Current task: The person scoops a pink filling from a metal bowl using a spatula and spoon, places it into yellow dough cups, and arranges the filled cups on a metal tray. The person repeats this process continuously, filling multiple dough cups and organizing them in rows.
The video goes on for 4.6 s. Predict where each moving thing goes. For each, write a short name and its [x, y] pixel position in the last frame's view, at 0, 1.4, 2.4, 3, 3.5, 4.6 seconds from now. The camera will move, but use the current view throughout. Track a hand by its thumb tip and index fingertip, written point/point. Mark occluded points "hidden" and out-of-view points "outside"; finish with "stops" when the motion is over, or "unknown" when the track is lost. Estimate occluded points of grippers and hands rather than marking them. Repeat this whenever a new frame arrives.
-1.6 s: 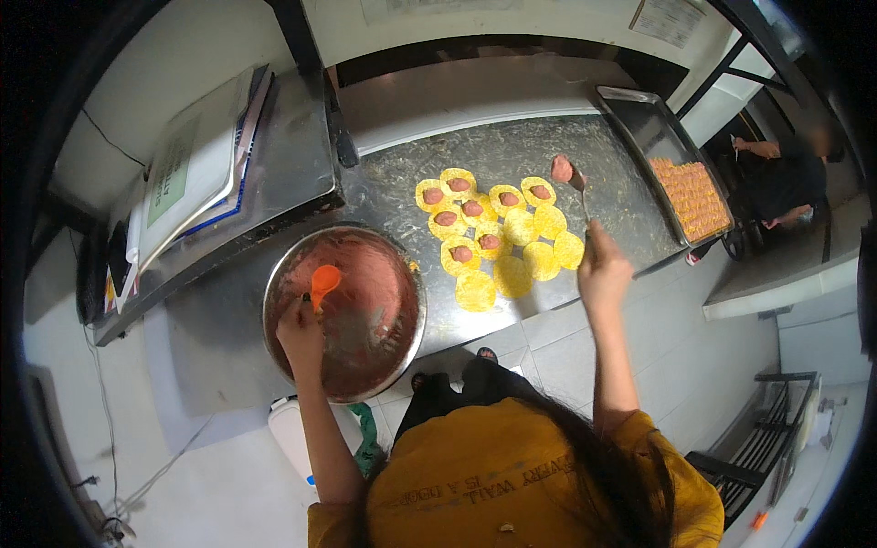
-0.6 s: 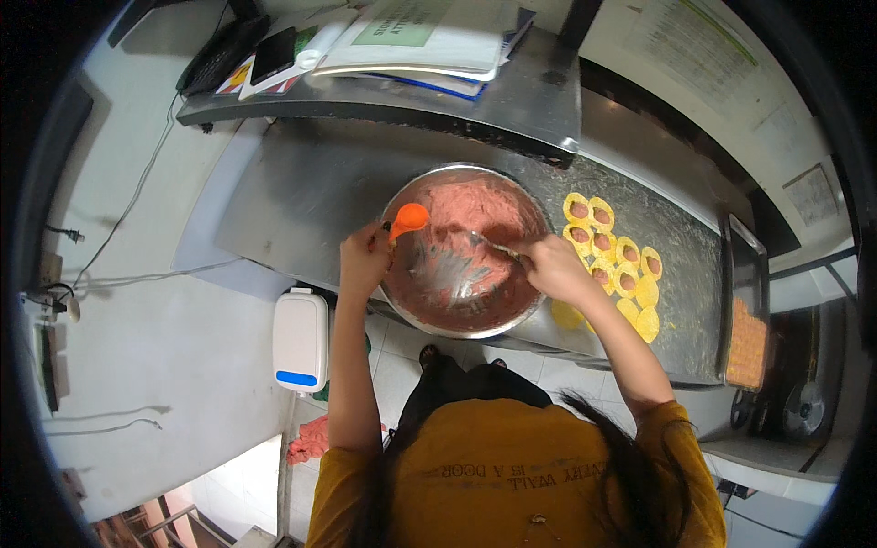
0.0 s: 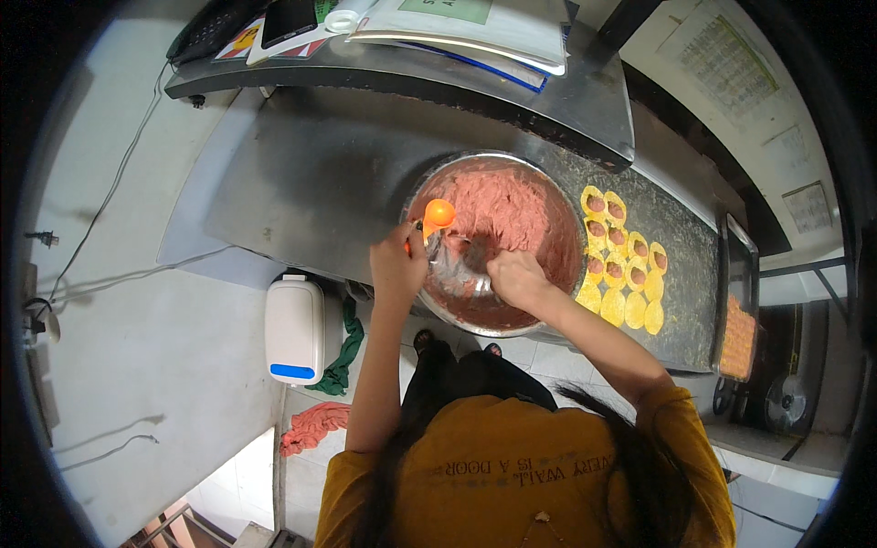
orange measuring scoop: [438, 215] [476, 225] [453, 218] [466, 226] [488, 223] [484, 206]
metal spoon: [469, 273] [508, 225] [510, 226] [495, 223] [507, 229] [523, 216]
left hand: [414, 230]/[414, 236] [450, 228]/[456, 234] [432, 232]/[432, 233] [439, 232]/[438, 235] [465, 230]/[459, 231] [469, 226]/[463, 223]
right hand: [498, 271]/[499, 272] [551, 287]/[546, 247] [542, 263]/[531, 241] [526, 283]/[521, 242] [530, 262]/[523, 236] [559, 262]/[557, 249]

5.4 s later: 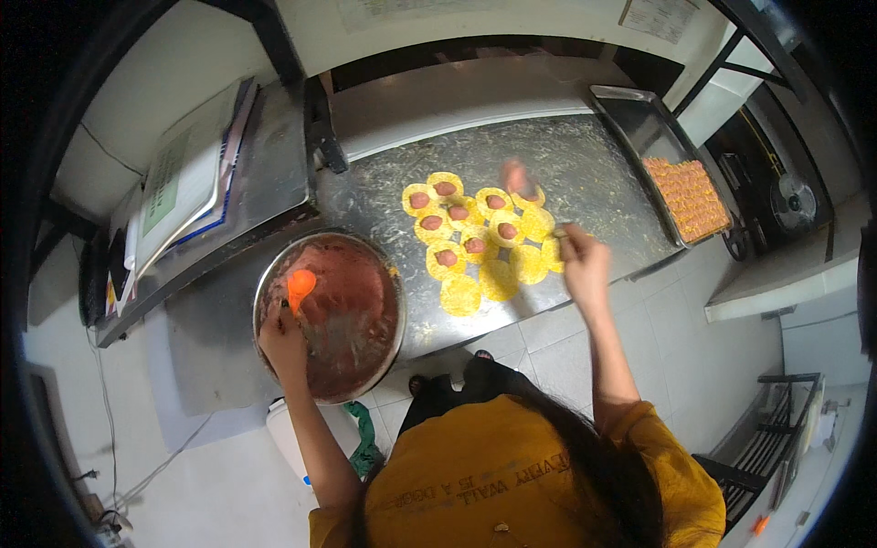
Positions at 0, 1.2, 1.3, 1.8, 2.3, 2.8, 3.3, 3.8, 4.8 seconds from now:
orange measuring scoop: [300, 285] [276, 323] [277, 323] [273, 325] [287, 317] [294, 317] [300, 318] [284, 324] [297, 322]
metal spoon: [539, 208] [318, 292] [316, 297] [334, 336] [296, 300] [312, 300] [312, 301] [331, 290] [310, 299]
left hand: [283, 306]/[285, 309] [268, 344]/[273, 347] [271, 345]/[276, 349] [270, 345]/[277, 352] [272, 331]/[281, 340] [280, 333]/[287, 333] [286, 337]/[282, 326] [277, 345]/[287, 347] [280, 337]/[290, 342]
right hand: [553, 244]/[551, 238] [358, 296]/[349, 288] [343, 303]/[344, 297] [351, 326]/[354, 320] [350, 311]/[319, 292] [367, 320]/[330, 297] [369, 321]/[332, 296] [373, 305]/[343, 285] [362, 313]/[331, 292]

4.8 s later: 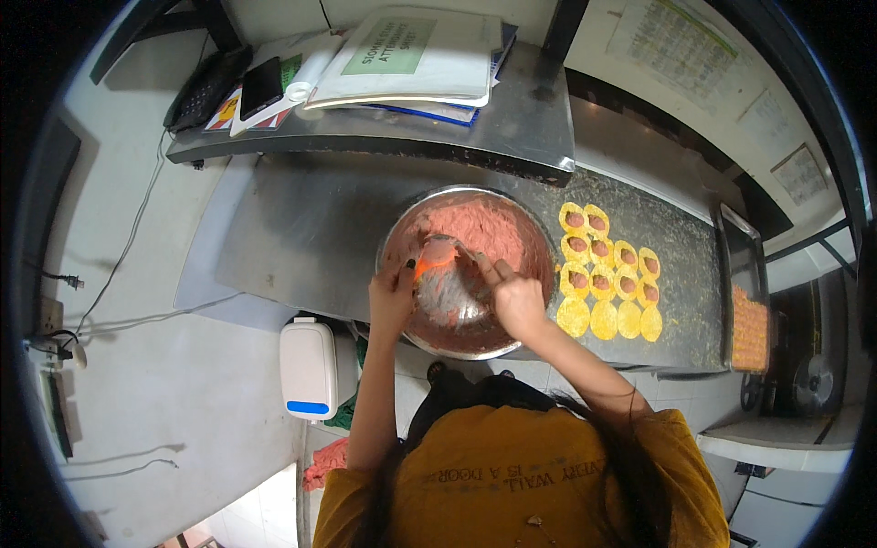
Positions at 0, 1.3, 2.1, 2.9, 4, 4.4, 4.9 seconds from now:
orange measuring scoop: [432, 260] [466, 235] [430, 252] [414, 252] [414, 250] [429, 251] [425, 253]
metal spoon: [458, 247] [517, 268] [529, 262] [458, 292] [465, 248] [458, 243] [453, 241]
left hand: [407, 265]/[410, 275] [443, 251]/[442, 243] [403, 266]/[403, 259] [393, 270]/[394, 282] [394, 254]/[401, 274] [403, 262]/[405, 272] [400, 263]/[405, 276]
right hand: [501, 287]/[485, 252] [557, 291]/[546, 280] [569, 296]/[565, 288] [476, 290]/[478, 288] [512, 291]/[496, 256] [506, 286]/[490, 247] [499, 286]/[484, 252]

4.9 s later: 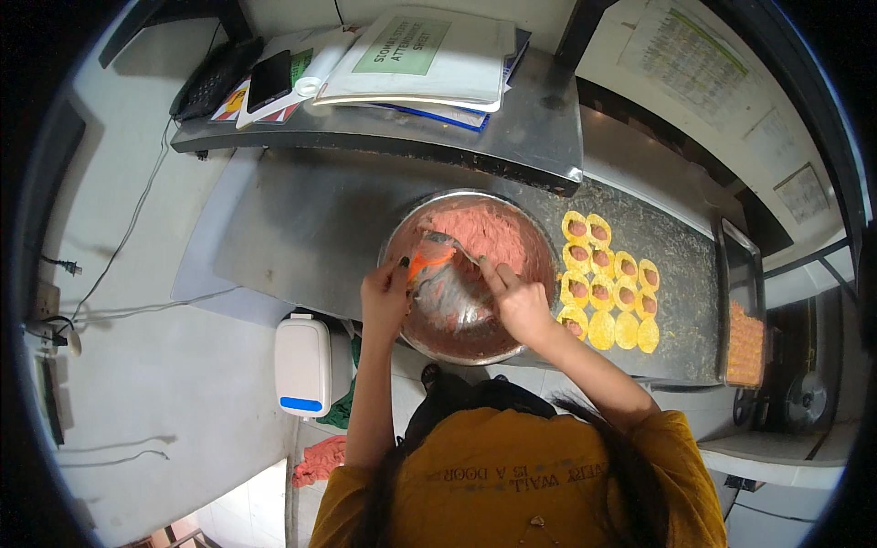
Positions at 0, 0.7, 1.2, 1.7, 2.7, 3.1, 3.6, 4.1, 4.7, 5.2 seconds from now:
orange measuring scoop: [428, 256] [435, 255] [432, 260] [430, 248] [471, 270] [483, 245] [483, 265] [438, 257] [409, 252] [402, 252]
metal spoon: [456, 245] [459, 242] [458, 254] [480, 240] [511, 269] [654, 297] [649, 321] [500, 276] [439, 271] [463, 287]
left hand: [402, 265]/[406, 279] [411, 261]/[410, 271] [409, 266]/[410, 277] [410, 263]/[409, 268] [452, 280]/[451, 272] [456, 257]/[455, 256] [457, 272]/[457, 267] [408, 266]/[410, 267] [393, 269]/[392, 276] [384, 266]/[384, 276]
right hand: [500, 293]/[487, 258] [503, 289]/[490, 253] [502, 298]/[485, 262] [523, 288]/[509, 261] [550, 295]/[535, 290] [661, 336]/[658, 322] [649, 359]/[653, 347] [552, 300]/[529, 275] [453, 280]/[460, 277] [498, 296]/[483, 288]

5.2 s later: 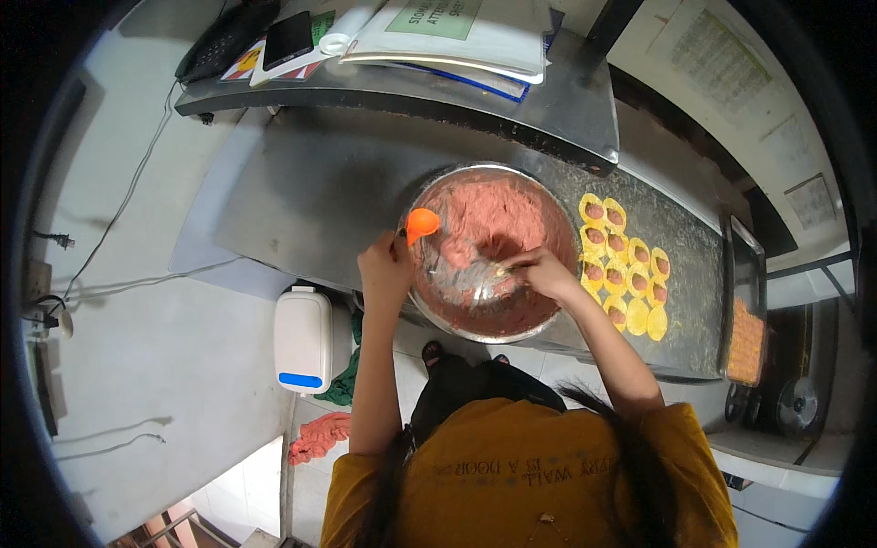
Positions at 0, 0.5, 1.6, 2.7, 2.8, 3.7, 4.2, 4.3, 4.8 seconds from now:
orange measuring scoop: [421, 223] [444, 234] [458, 242] [452, 231] [452, 229] [453, 224] [461, 225] [464, 225] [462, 207]
metal spoon: [480, 263] [508, 229] [492, 237] [499, 230] [494, 231] [492, 219] [496, 236] [499, 244] [587, 257]
left hand: [402, 238]/[400, 248] [425, 238]/[427, 247] [434, 246]/[430, 257] [429, 232]/[431, 242] [431, 232]/[436, 245] [431, 234]/[430, 239] [444, 243]/[442, 236] [448, 241]/[445, 236] [435, 223]/[435, 211]
right hand: [516, 273]/[500, 265] [548, 278]/[539, 241] [534, 289]/[522, 247] [536, 289]/[532, 246] [533, 285]/[526, 244] [531, 275]/[524, 236] [533, 268]/[525, 245] [534, 261]/[524, 245] [610, 291]/[605, 275]

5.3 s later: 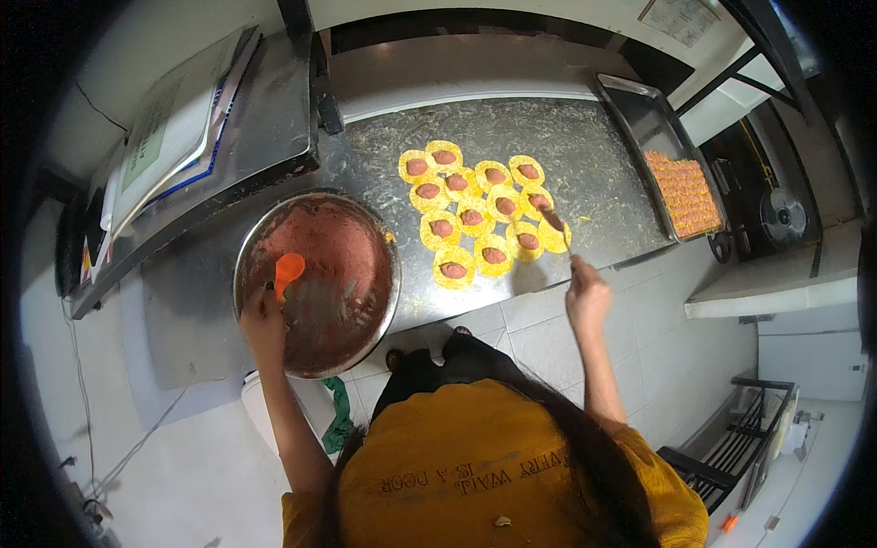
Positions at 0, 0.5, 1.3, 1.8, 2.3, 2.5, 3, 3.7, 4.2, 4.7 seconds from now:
orange measuring scoop: [289, 269] [269, 302] [262, 297] [277, 281] [286, 276] [287, 279] [286, 280] [283, 275] [281, 279] [300, 272]
metal spoon: [560, 232] [311, 245] [325, 294] [311, 266] [310, 261] [319, 256] [315, 253] [320, 251] [306, 269] [335, 272]
left hand: [267, 295]/[270, 297] [258, 323]/[259, 314] [253, 323]/[260, 328] [262, 296]/[270, 308] [272, 296]/[283, 304] [271, 300]/[281, 307] [272, 302]/[282, 312] [270, 293]/[273, 298] [270, 294]/[273, 300] [296, 294]/[292, 294]
right hand: [575, 275]/[573, 258] [352, 257]/[350, 248] [350, 290]/[341, 292] [367, 285]/[331, 262] [370, 285]/[332, 258] [375, 281]/[340, 252] [370, 278]/[337, 251] [374, 286]/[348, 255] [361, 291]/[335, 263] [367, 272]/[352, 263]

